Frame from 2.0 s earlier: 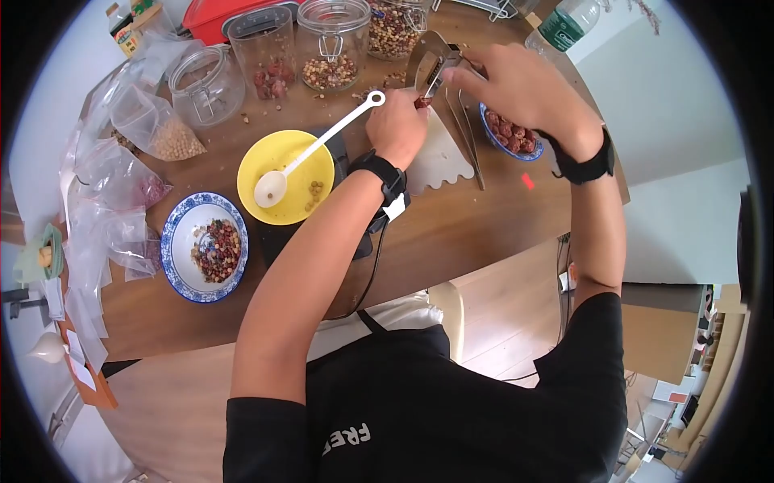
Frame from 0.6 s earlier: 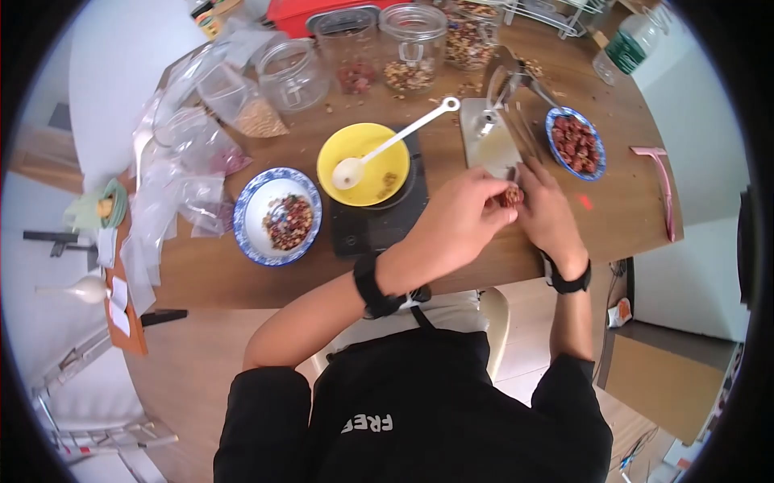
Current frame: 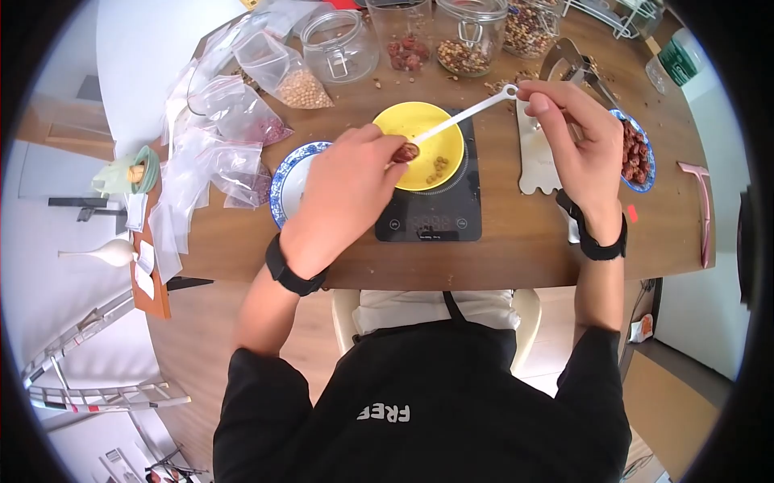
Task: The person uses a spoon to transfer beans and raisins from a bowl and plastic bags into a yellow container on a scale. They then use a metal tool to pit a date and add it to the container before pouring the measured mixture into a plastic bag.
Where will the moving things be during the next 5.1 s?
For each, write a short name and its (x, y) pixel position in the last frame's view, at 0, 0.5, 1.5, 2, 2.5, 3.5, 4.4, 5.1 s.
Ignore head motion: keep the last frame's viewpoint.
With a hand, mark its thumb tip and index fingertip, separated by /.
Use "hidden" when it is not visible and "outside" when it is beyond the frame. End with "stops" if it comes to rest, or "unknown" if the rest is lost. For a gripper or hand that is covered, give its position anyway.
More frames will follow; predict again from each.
dried red date: (406, 152) (433, 166) stops
long white plastic spoon: (453, 121) (453, 121) (453, 121) (451, 124) (480, 121) (410, 210) (479, 120) (503, 111)
blue and white bowl of mixed beans: (296, 185) (296, 185) (296, 185) (307, 192) (290, 206) (324, 237) (329, 221) (331, 224)
left hand: (396, 162)/(399, 144) (379, 154)/(382, 127) (270, 200)/(276, 210) (284, 192)/(294, 196) (265, 198)/(276, 195) (297, 218)/(304, 221) (287, 209)/(299, 210) (288, 211)/(300, 210)
right hand: (535, 100)/(526, 90) (532, 107)/(520, 94) (536, 91)/(528, 107) (499, 90)/(479, 94) (592, 150)/(547, 123) (442, 164)/(429, 182) (532, 95)/(510, 98) (567, 107)/(543, 105)

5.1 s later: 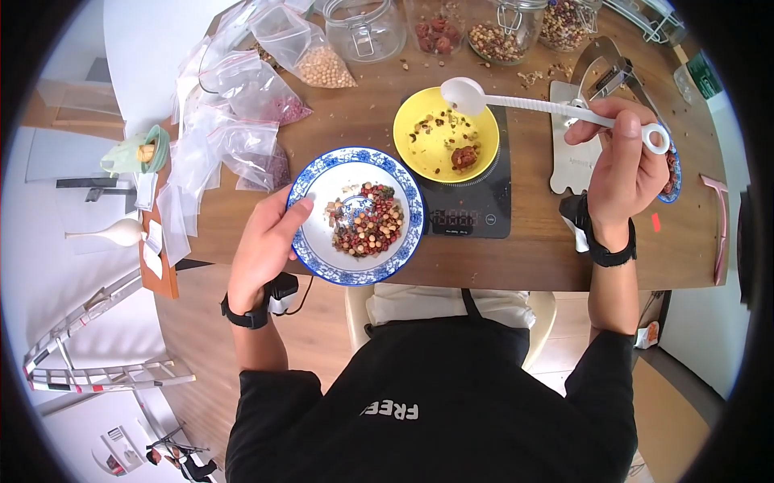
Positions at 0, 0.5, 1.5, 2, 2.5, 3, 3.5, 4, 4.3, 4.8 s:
long white plastic spoon: (550, 107) (534, 121) (388, 190) (354, 209) (355, 158) (406, 113) (467, 139) (525, 142) stops
yellow plastic bowl: (446, 135) (446, 135) (446, 135) (446, 135) (446, 135) (446, 135) (446, 135) (446, 135) (443, 133) (464, 132)
blue and white bowl of mixed beans: (356, 216) (361, 218) (336, 196) (338, 175) (336, 170) stops
left hand: (306, 198)/(318, 196) (315, 197)/(327, 196) (296, 203)/(306, 193) (305, 179)/(316, 179) (303, 167)/(310, 172) (247, 153)/(251, 141) (219, 71)/(212, 63) (220, 82)/(221, 86) (222, 82)/(224, 81) (220, 87)/(222, 90)
right hand: (620, 114)/(594, 107) (650, 138)/(607, 118) (451, 215)/(432, 184) (411, 267)/(396, 242) (428, 178)/(422, 160) (518, 111)/(505, 104) (530, 139)/(530, 126) (550, 127)/(556, 102) (493, 187)/(484, 163) (505, 184)/(498, 173)

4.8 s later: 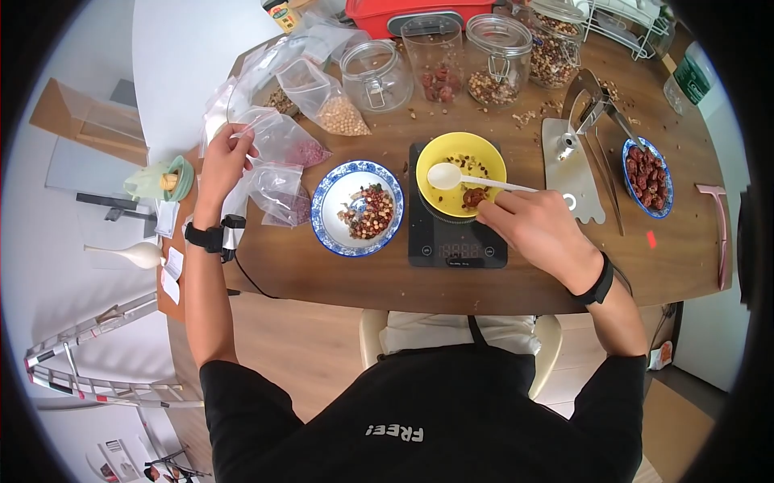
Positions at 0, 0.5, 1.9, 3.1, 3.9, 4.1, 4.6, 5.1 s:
clear zip bag of bright red beans: (284, 139) (282, 139) (375, 246) (364, 243) (379, 229) (367, 241) (371, 258) (373, 259)
left hand: (251, 131)/(253, 133) (252, 130)/(253, 134) (361, 234)/(337, 272) (345, 262)/(370, 234) (347, 253)/(366, 223) (336, 261)/(355, 233) (342, 267)/(366, 243) (346, 261)/(368, 241)
right hand: (498, 218)/(491, 209) (436, 204)/(434, 178) (420, 324)/(410, 306) (429, 280)/(444, 274) (438, 200)/(433, 195) (469, 152)/(467, 145) (474, 161)/(474, 155) (469, 174)/(472, 167)

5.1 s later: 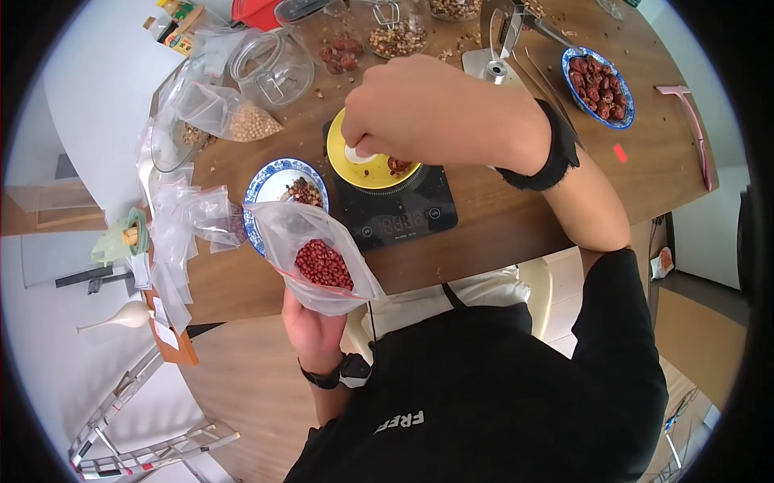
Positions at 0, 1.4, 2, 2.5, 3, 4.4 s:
clear zip bag of bright red beans: (317, 257) (342, 258) (329, 224) (196, 104) (193, 155) (206, 160)
small clear zip bag of dark red beans: (216, 219) (216, 219) (216, 219) (216, 219) (216, 219) (308, 266)
left hand: (286, 270)/(304, 241) (307, 262)/(329, 231) (290, 278)/(305, 248) (285, 274)/(311, 283) (291, 275)/(315, 279) (286, 290)/(303, 258)
right hand: (372, 141)/(377, 131) (370, 244)/(365, 241) (337, 271)/(357, 237) (102, 166)/(107, 134) (154, 168)/(156, 157) (269, 344)/(259, 327)

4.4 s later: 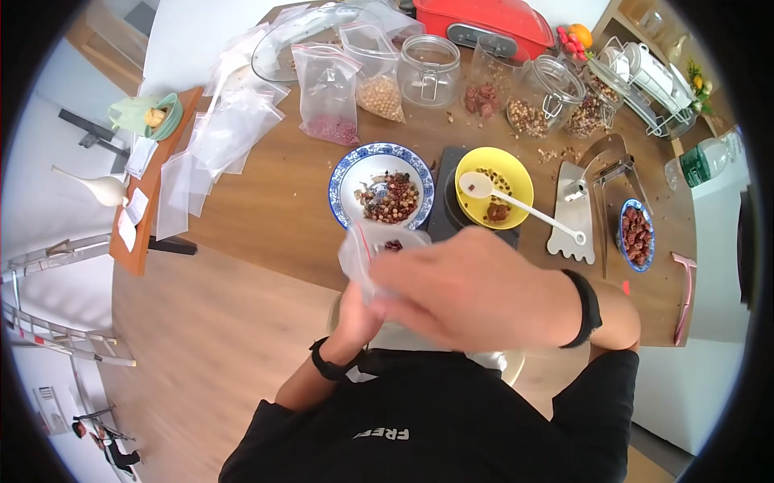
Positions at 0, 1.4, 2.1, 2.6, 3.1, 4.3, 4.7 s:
small clear zip bag of dark red beans: (381, 251) (401, 283) (398, 285) (396, 286) (397, 285) (390, 280) (389, 282)
left hand: (359, 261)/(381, 242) (386, 262)/(397, 251) (386, 271)/(387, 248) (386, 270)/(387, 247) (387, 269)/(384, 247) stops
right hand: (389, 305)/(392, 284) (511, 214)/(508, 200) (513, 179)/(512, 170) (511, 186)/(513, 177) (529, 163)/(539, 163) (490, 255)/(484, 247) (521, 185)/(520, 176)

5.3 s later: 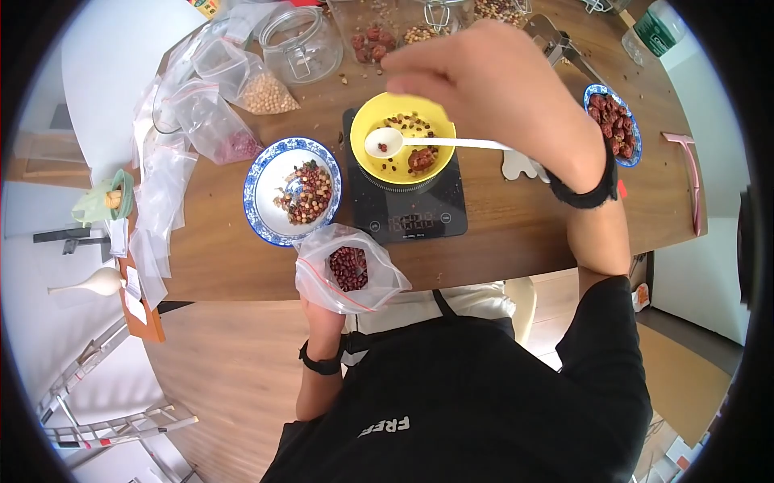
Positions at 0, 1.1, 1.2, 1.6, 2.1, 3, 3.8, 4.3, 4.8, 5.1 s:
dried red date: (421, 159) (421, 159) (421, 159) (421, 159) (421, 159) (421, 159) (343, 134) (335, 113) (354, 83) (374, 120)
long white plastic spoon: (450, 141) (450, 141) (450, 141) (450, 141) (450, 141) (407, 118) (380, 24) (381, 67) (404, 18) (415, 40)
yellow plastic bowl: (403, 138) (403, 138) (403, 138) (403, 138) (403, 138) (404, 141) (365, 106) (353, 103) (357, 103) (346, 102)
small clear zip bag of dark red beans: (350, 269) (215, 189) (215, 189) (215, 189) (215, 189) (215, 189) (215, 189) (215, 189) hidden hidden
left hand: (324, 264)/(321, 240) (179, 234)/(173, 224) (172, 241)/(165, 228) (169, 222)/(156, 179) (284, 84)/(291, 39) (368, 123)/(359, 115) (314, 88)/(315, 82) (304, 77)/(299, 87) (309, 72)/(308, 77) (300, 75)/(302, 73)
right hand: (410, 81)/(406, 68) (427, 37)/(424, 24) (434, 37)/(429, 22) (497, 48)/(493, 28) (492, 179)/(501, 128) (410, 125)/(401, 107) outside/(390, 6) (371, 25)/(386, 30) outside outside/(425, 13)

